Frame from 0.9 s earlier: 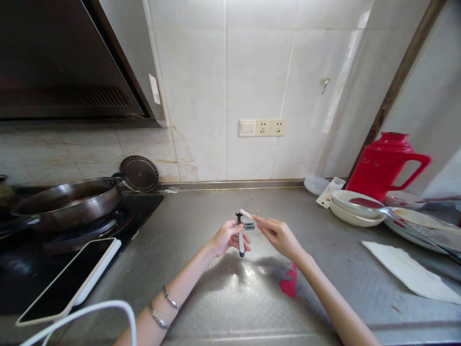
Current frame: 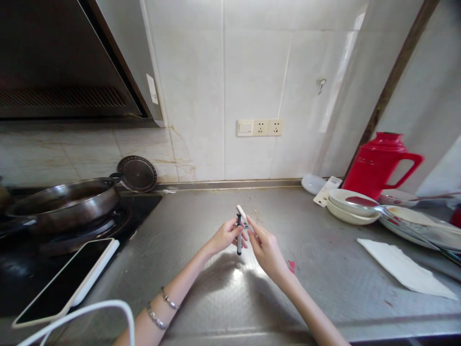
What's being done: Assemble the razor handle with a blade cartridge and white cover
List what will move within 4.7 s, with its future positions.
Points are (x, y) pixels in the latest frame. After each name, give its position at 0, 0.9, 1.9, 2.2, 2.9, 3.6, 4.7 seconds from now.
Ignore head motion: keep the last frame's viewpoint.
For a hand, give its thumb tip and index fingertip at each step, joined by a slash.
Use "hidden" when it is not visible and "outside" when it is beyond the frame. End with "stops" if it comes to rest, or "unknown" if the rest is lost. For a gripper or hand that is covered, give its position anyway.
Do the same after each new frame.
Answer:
black and silver razor handle: (239, 235) (240, 235) (239, 225) (238, 226) (237, 225) (238, 226) (238, 234)
white toothbrush: (249, 226) (251, 236) (263, 231) (260, 233) (259, 229) (262, 224) (256, 220)
right hand: (251, 234)/(246, 218) (252, 243)/(249, 224) (271, 245)/(262, 226) (269, 239)/(253, 229) (267, 231)/(252, 223) (267, 229)/(255, 220) (258, 222)/(247, 214)

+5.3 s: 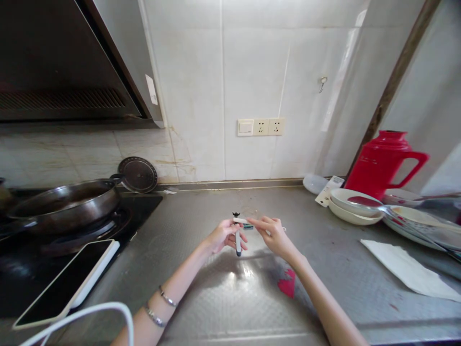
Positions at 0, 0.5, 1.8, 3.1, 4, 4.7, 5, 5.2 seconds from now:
black and silver razor handle: (238, 235) (236, 234) (235, 231) (235, 235) (214, 218) stops
white toothbrush: (256, 224) (261, 217) (249, 236) (241, 240) (247, 220) (242, 233) (239, 239) (238, 242)
left hand: (241, 225)/(242, 227) (239, 225)/(240, 226) (241, 224)/(240, 224) (241, 226)/(241, 226) (217, 209)/(216, 209) stops
right hand: (258, 224)/(247, 218) (262, 222)/(254, 213) (246, 233)/(244, 231) (239, 239)/(238, 238) (245, 217)/(244, 221) (237, 218)/(240, 226) (236, 226)/(237, 228) (237, 228)/(236, 229)

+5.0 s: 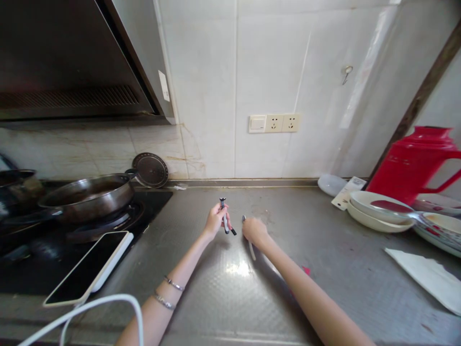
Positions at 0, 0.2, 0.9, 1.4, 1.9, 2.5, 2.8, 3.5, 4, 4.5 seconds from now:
black and silver razor handle: (225, 216) (226, 217) (228, 221) (233, 224) (238, 218) (235, 219) (234, 218) (231, 217) (231, 218) (244, 218)
green and black blade cartridge: (258, 223) (258, 223) (258, 223) (257, 223) (257, 222) (255, 213) (250, 212) (246, 211) (246, 211) (251, 205)
left hand: (229, 207)/(228, 208) (229, 208)/(229, 209) (234, 212)/(232, 212) (239, 215)/(238, 216) (246, 211)/(245, 211) (240, 213)/(240, 213) (241, 210)/(239, 211) (240, 210)/(237, 212) (240, 210)/(238, 212) (247, 217)/(248, 215)
right hand: (245, 225)/(246, 227) (247, 227)/(246, 228) (260, 216)/(258, 218) (259, 222)/(257, 224) (259, 221)/(258, 225) (257, 214)/(255, 219) (252, 211)/(249, 214) (251, 214)/(246, 210) (251, 214)/(246, 211) (255, 209)/(252, 205)

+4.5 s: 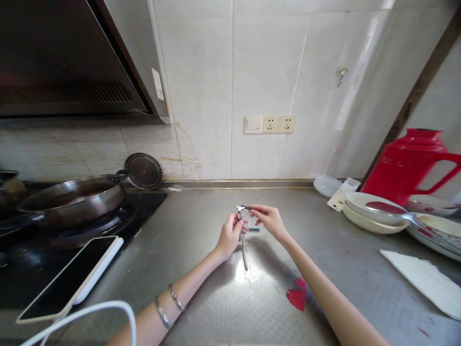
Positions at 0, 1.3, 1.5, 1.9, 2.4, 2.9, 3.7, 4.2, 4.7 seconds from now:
black and silver razor handle: (240, 221) (246, 230) (246, 231) (246, 231) (232, 219) (232, 219) (235, 230) (235, 231) (235, 237)
green and black blade cartridge: (247, 208) (245, 211) (246, 212) (246, 211) (220, 204) (227, 204) (234, 219) stops
left hand: (243, 221)/(243, 218) (251, 228)/(249, 225) (252, 228)/(249, 226) (253, 227)/(249, 225) (235, 210)/(230, 211) (239, 214)/(230, 214) (227, 234)/(225, 233) (228, 237)/(226, 235) (231, 240)/(227, 234)
right hand: (251, 211)/(248, 207) (251, 215)/(247, 212) (251, 215)/(247, 213) (251, 214)/(247, 213) (241, 220)/(243, 225) (234, 229)/(236, 231) (237, 235)/(240, 239) (236, 238)/(238, 239) (250, 222)/(252, 229)

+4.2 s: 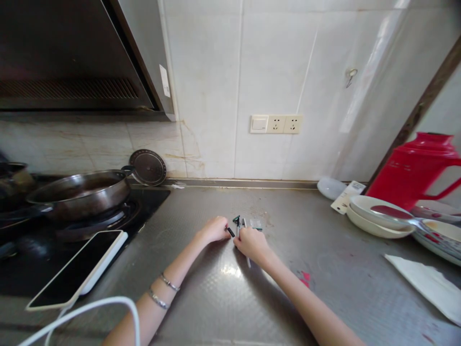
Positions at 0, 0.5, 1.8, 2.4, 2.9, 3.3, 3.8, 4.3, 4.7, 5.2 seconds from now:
green and black blade cartridge: (230, 232) (231, 231) (242, 213) (250, 212) (257, 220) (257, 224) stops
left hand: (231, 235)/(228, 233) (234, 238)/(230, 232) (238, 211)/(243, 217) (240, 212)/(248, 219) (219, 206)/(224, 208) stops
right hand: (239, 237)/(241, 238) (253, 222)/(255, 228) (248, 220)/(245, 215) (255, 215)/(252, 214) (263, 221)/(260, 221) (261, 224)/(259, 225) (260, 225)/(258, 226) (261, 223)/(258, 224) (257, 225)/(255, 226) (257, 225)/(255, 226)

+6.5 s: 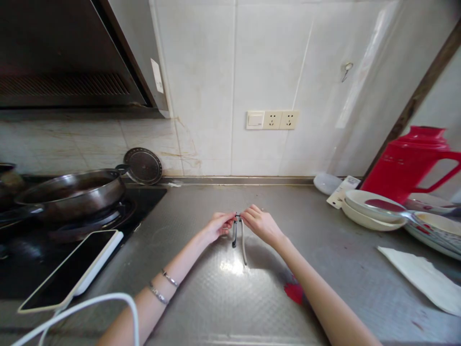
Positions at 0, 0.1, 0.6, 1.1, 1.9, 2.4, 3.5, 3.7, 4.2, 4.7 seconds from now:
black and silver razor handle: (234, 233) (234, 233) (234, 233) (234, 233) (234, 233) (234, 233) (234, 230) (235, 227) (254, 222) (308, 225)
green and black blade cartridge: (233, 215) (233, 215) (233, 215) (233, 215) hidden hidden (232, 216) (233, 215) (254, 207) (301, 212)
green and black blade cartridge: (238, 215) (238, 216) (241, 221) (244, 222) (253, 219) stops
left hand: (236, 213)/(237, 220) (236, 215)/(237, 220) (238, 220)/(237, 225) (241, 221)/(241, 226) (238, 214)/(238, 221) (238, 214)/(238, 221) (239, 235)/(232, 239) (236, 236)/(233, 240) (261, 234)/(254, 238) (249, 241)/(242, 243)
right hand: (243, 219)/(241, 221) (242, 220)/(240, 221) (244, 216)/(242, 217) (244, 219)/(246, 224) (253, 217)/(254, 218) (253, 218)/(253, 220) (260, 209)/(261, 212) (259, 216)/(260, 220) (254, 223)/(259, 235) (305, 223)/(310, 230)

